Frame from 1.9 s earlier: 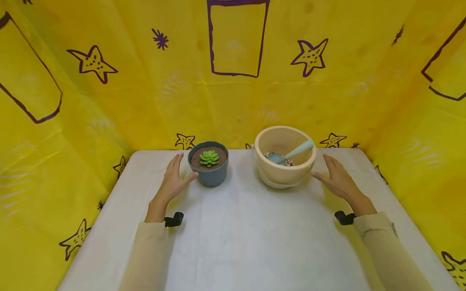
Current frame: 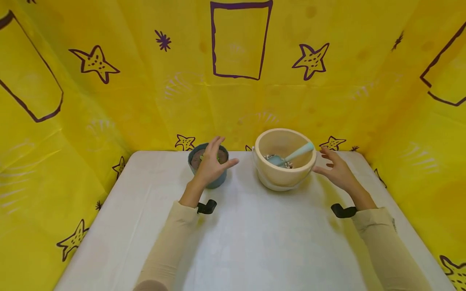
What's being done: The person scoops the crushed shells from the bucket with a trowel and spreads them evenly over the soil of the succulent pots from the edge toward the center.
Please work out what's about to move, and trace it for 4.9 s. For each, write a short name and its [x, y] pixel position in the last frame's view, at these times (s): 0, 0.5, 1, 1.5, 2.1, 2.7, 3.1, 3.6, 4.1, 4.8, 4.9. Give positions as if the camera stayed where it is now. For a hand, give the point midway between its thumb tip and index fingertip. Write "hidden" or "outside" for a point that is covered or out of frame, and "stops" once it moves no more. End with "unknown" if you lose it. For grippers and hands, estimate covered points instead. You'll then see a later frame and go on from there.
left hand: [228, 148] [244, 151] [256, 154] [256, 154] [262, 152] stops
right hand: [317, 157] [315, 156] [314, 156] [311, 157] [314, 154] [313, 146] [309, 146] [300, 139] [288, 139] [289, 135] [290, 134]

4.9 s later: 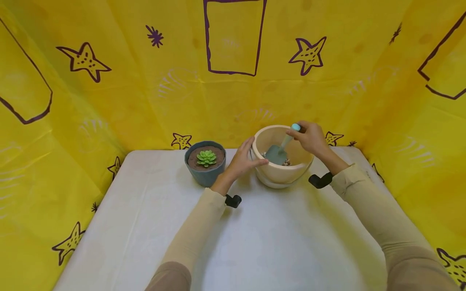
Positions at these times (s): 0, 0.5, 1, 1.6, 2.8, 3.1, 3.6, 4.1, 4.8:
right hand: [288, 131] [286, 133] [281, 140] [281, 141] [288, 131] [285, 132] [288, 134] [283, 136] [282, 132]

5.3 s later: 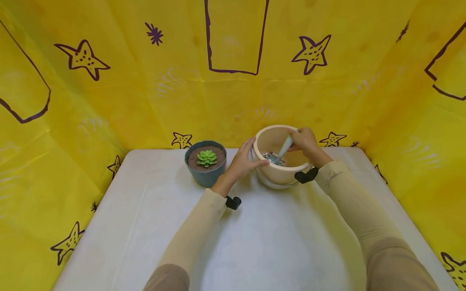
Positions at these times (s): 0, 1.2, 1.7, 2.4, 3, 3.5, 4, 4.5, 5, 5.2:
light blue trowel: [282, 152] [284, 152] [284, 150] [284, 148] [285, 146] [286, 145] [290, 143] [294, 141] [298, 142] [299, 141]
right hand: [287, 134] [299, 130] [302, 129] [303, 127] [306, 126] [309, 126] [313, 125] [319, 122] [324, 122] [326, 121]

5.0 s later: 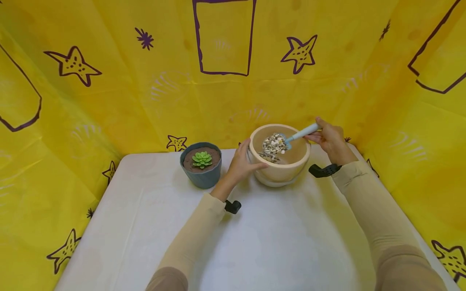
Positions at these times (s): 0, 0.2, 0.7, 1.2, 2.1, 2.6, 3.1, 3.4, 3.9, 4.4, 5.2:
light blue trowel: [290, 140] [291, 139] [293, 140] [293, 137] [286, 130] [276, 127] [262, 127] [256, 129] [244, 131] [231, 135] [220, 142]
left hand: [256, 151] [259, 152] [258, 152] [251, 150] [232, 148] [217, 148] [198, 148] [190, 150] [185, 156] [186, 159] [188, 160]
right hand: [315, 119] [316, 119] [317, 119] [320, 117] [313, 108] [302, 104] [288, 106] [281, 107] [267, 109] [253, 113] [240, 121]

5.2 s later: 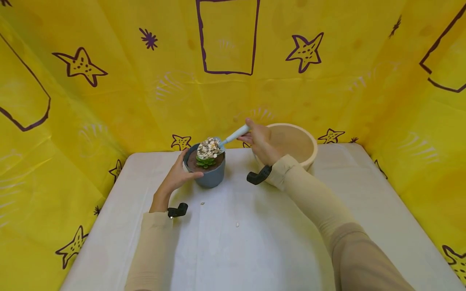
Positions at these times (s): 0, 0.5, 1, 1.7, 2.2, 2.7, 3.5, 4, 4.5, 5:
right hand: [244, 121] [240, 121] [239, 121] [236, 118] stops

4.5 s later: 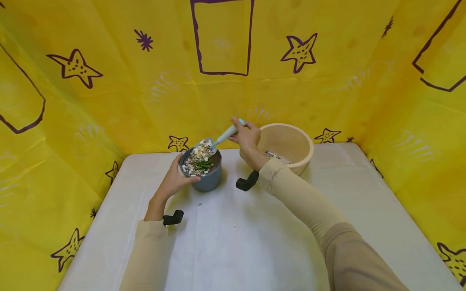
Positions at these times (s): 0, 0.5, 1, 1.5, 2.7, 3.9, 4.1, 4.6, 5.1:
right hand: [231, 119] [228, 119] [228, 120] [230, 119] [226, 119] [224, 120] [221, 123] [223, 120] [224, 119]

